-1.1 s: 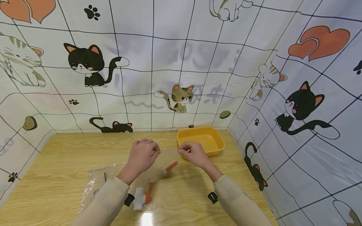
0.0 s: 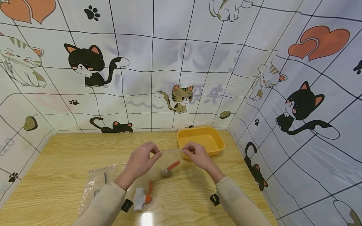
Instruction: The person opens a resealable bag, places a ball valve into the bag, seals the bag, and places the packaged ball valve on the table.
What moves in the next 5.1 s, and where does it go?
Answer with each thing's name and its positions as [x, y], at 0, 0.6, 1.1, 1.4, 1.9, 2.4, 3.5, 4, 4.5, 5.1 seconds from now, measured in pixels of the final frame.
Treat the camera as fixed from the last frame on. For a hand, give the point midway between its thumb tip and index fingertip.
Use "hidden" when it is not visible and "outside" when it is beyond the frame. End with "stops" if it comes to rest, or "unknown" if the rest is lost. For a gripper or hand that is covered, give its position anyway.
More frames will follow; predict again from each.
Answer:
clear bag with red-handled metal valve: [167, 165] [166, 167] [166, 167] [163, 167] [165, 165] [168, 173] [170, 176] stops
left hand: [163, 155] [166, 155] [164, 154] [163, 153] [159, 153] [148, 152] [118, 166] unknown
right hand: [185, 151] [177, 162] [175, 165] [173, 168] [173, 166] [180, 168] [182, 172] [177, 171] [112, 189] [97, 201]

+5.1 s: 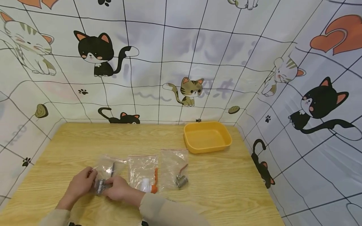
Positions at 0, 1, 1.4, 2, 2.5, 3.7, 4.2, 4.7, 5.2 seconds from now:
clear bag with orange-handled white valve: [144, 178] [144, 178] [144, 178] [143, 179] [141, 178] [134, 179] stops
clear bag with dark-handled metal valve: [106, 176] [99, 181] stops
left hand: [98, 173] [88, 180] [96, 166] [134, 180] [129, 174] [138, 162] [158, 166] [165, 173] unknown
right hand: [105, 189] [110, 193] [128, 173] [159, 170] [154, 175] [174, 158] [189, 160] [191, 168] unknown

